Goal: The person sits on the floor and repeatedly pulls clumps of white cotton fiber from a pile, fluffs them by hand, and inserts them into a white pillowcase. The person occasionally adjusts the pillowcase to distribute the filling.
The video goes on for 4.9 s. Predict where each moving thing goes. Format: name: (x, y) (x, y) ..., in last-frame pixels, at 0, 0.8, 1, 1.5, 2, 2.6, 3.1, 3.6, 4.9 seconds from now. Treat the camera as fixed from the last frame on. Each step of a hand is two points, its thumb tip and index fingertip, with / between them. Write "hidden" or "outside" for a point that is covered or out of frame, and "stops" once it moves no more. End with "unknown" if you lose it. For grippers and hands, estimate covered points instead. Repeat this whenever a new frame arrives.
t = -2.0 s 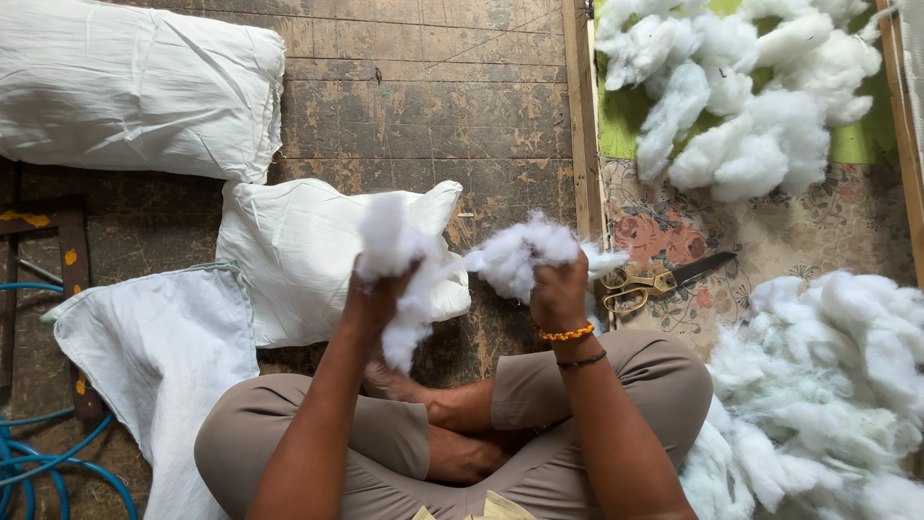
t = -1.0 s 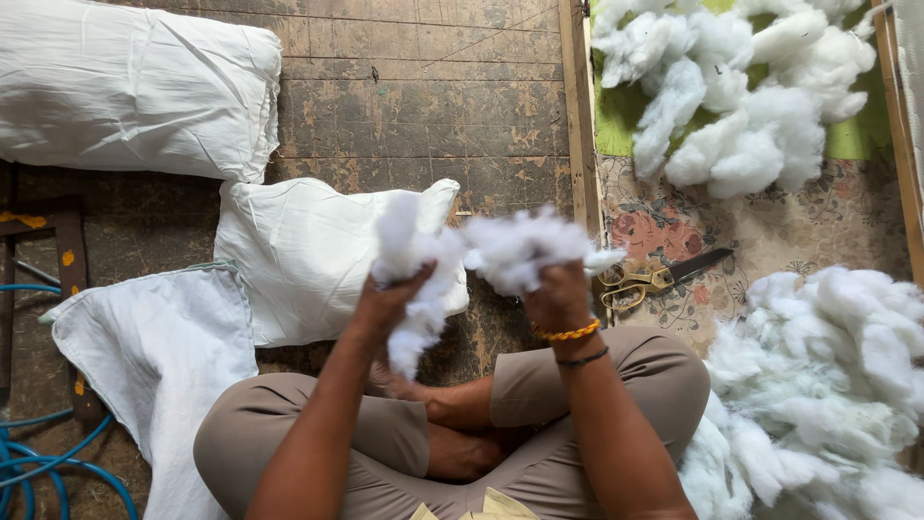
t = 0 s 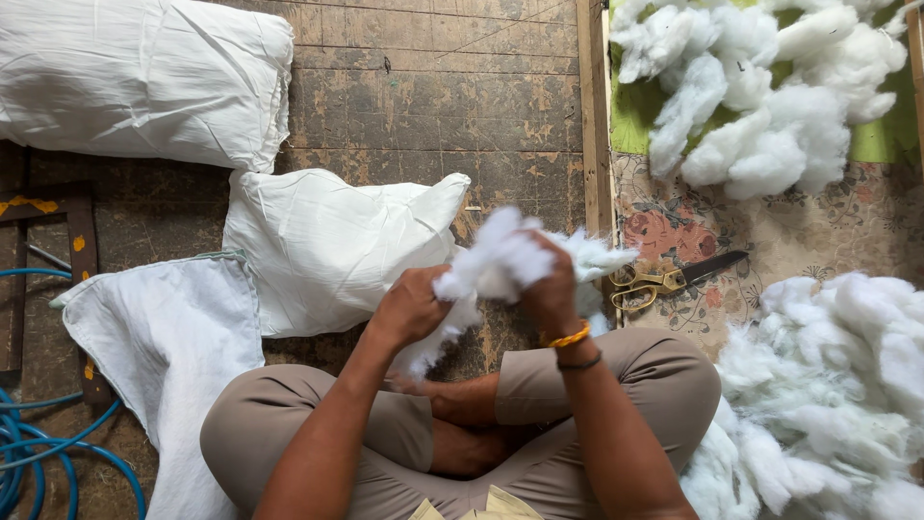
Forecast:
white cotton fiber clump: (485, 269) (464, 269) (446, 271) (397, 257) (401, 268) (413, 265) (445, 279) (463, 279) (460, 294)
left hand: (458, 289)/(453, 291) (439, 246)/(437, 260) (390, 224)/(397, 237) (375, 218)/(385, 233) (339, 214)/(349, 213) (371, 216)/(376, 220) (427, 267)/(432, 248) (444, 267)/(441, 256) (417, 237)/(442, 238)
right hand: (511, 263)/(506, 248) (510, 267)/(511, 241) (496, 279)/(495, 247) (495, 273)/(496, 253) (462, 298)/(460, 270) (471, 292)/(465, 282) (459, 287)/(450, 268) (479, 275)/(470, 255) (466, 286)/(460, 265)

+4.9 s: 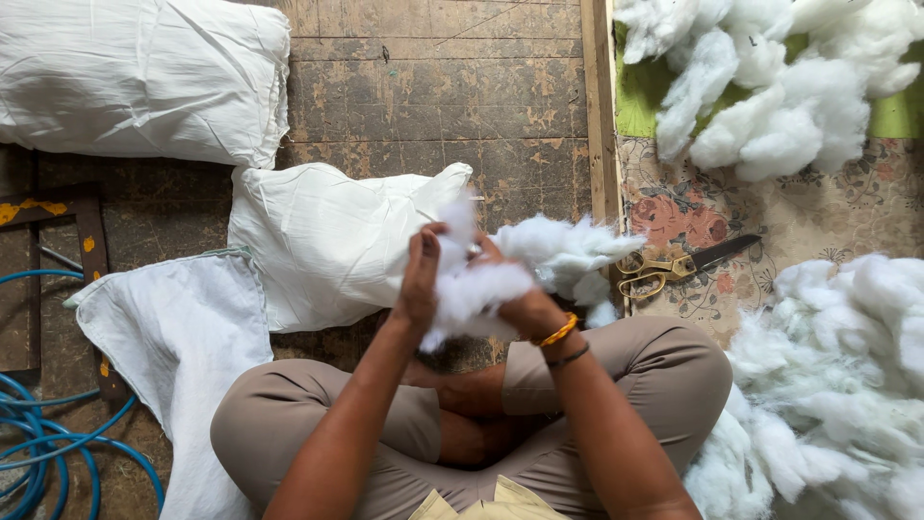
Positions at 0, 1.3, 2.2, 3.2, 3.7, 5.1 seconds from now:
partly stuffed white pillowcase: (341, 246) (364, 252) (403, 227) (372, 211) (371, 212) (361, 217)
white cotton fiber clump: (468, 286) (465, 250) hidden hidden hidden hidden
left hand: (421, 230)/(449, 230) (427, 295)/(461, 242) (405, 238)/(398, 194) (395, 206)/(411, 186) (386, 192)/(398, 168) (355, 197)/(343, 150)
right hand: (474, 278)/(467, 256) (455, 236)/(449, 237) (432, 247)/(428, 243) (377, 223)/(375, 214) (385, 246)/(381, 237) (374, 237)/(369, 227)

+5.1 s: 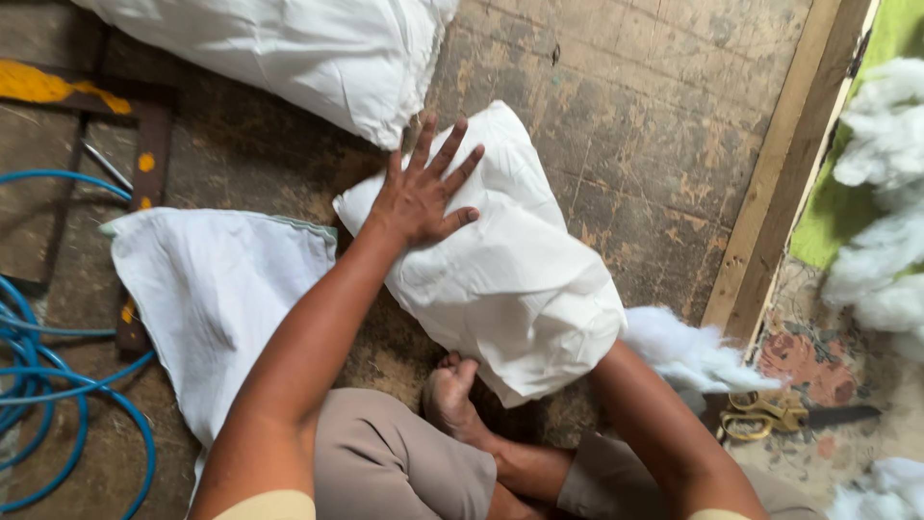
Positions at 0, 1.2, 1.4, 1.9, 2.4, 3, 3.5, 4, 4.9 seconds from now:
partly stuffed white pillowcase: (491, 260) (499, 214) (498, 234) (508, 195) (498, 241) (467, 241) (465, 231) (456, 257) (500, 240)
left hand: (478, 216)/(482, 151) (475, 189)/(489, 165) (476, 189)/(490, 164) (497, 156)/(509, 136) (490, 185)/(501, 159) (496, 193)/(502, 185) (517, 191)/(519, 193) (457, 187)/(460, 145) (511, 236)/(515, 170)
right hand: (483, 269)/(478, 252) (486, 202)/(486, 184) (500, 241)/(499, 222) (486, 163)/(486, 144) (485, 269)/(480, 251) (440, 242)/(434, 225) (431, 207)/(425, 191) (458, 284)/(449, 266) (498, 257)/(493, 236)

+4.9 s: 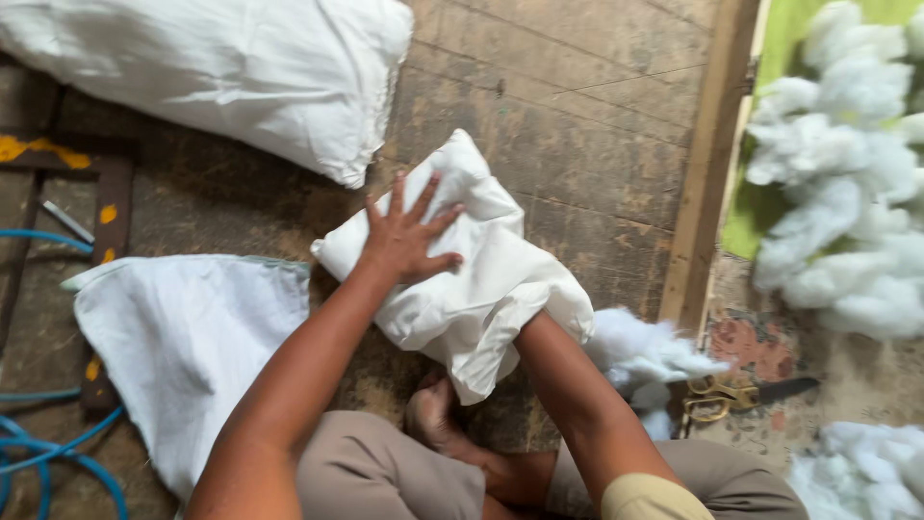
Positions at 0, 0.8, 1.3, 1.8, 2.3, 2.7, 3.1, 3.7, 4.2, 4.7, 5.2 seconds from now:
partly stuffed white pillowcase: (455, 267) (422, 263) stops
bluish-white cotton fiber clump: (644, 355) (633, 347) (629, 304) (630, 290) (604, 343) (670, 304) (520, 295) (472, 325) (559, 327) (548, 323) (547, 321)
left hand: (463, 263)/(459, 205) (430, 225)/(418, 176) (624, 509)/(638, 448) outside/(679, 488) (574, 380)/(556, 349) (489, 304)/(470, 290) (469, 274)/(472, 278) (439, 258)/(410, 260) (492, 267)/(487, 299) (489, 277)/(473, 285) (524, 314)/(510, 288)
right hand: (453, 283)/(446, 265) (608, 348)/(600, 292) (620, 303)/(637, 259) (623, 292)/(659, 236) (605, 327)/(592, 297) (690, 276)/(658, 286) (520, 314)/(512, 296) (668, 293)/(646, 280) (627, 291)/(601, 314) (614, 297)/(594, 291) (640, 295)/(607, 291)

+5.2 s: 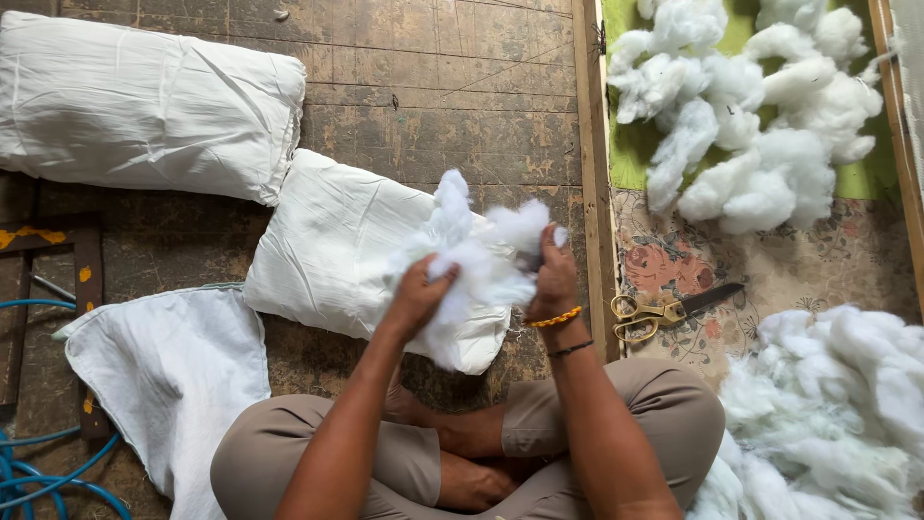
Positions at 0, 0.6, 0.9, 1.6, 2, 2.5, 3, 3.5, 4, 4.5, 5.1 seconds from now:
bluish-white cotton fiber clump: (462, 260) (452, 253) (454, 255) (442, 257) (451, 256) (448, 254) (443, 267) (447, 277) (452, 278) stops
left hand: (460, 271)/(450, 256) (436, 268)/(441, 263) (432, 266)/(436, 261) (417, 269)/(420, 256) (428, 280)/(436, 267) (423, 280)/(432, 258) (477, 328)/(445, 257) (388, 244)/(398, 254) (461, 267)/(449, 288) (458, 280)/(441, 267) (464, 297)/(465, 292)
right hand: (552, 232)/(528, 237) (473, 279)/(475, 276) (512, 255)/(512, 252) (505, 251)/(501, 264) (506, 248)/(504, 258) (492, 269)/(494, 259) (482, 273)/(501, 256) (488, 270)/(492, 270) (510, 261)/(500, 261) (468, 278)/(473, 274) (479, 269)/(480, 265)

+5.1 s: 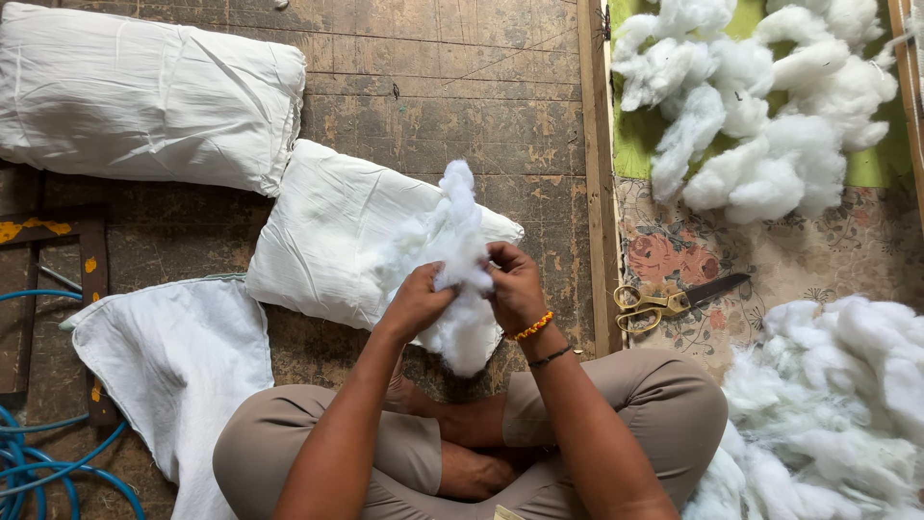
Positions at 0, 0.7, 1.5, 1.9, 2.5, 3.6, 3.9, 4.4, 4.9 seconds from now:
left hand: (463, 288)/(464, 283) (436, 262)/(430, 269) (458, 294)/(439, 291) (442, 279)/(431, 274) (432, 269)/(422, 266) (418, 253)/(430, 254) (380, 237)/(394, 243) (447, 266)/(439, 282) (412, 244)/(418, 252)
right hand: (478, 260)/(479, 255) (532, 237)/(529, 239) (470, 296)/(481, 275) (525, 259)/(526, 250) (542, 248)/(538, 245) (496, 290)/(492, 264) (520, 263)/(527, 247) (535, 252)/(551, 233) (512, 272)/(506, 256)

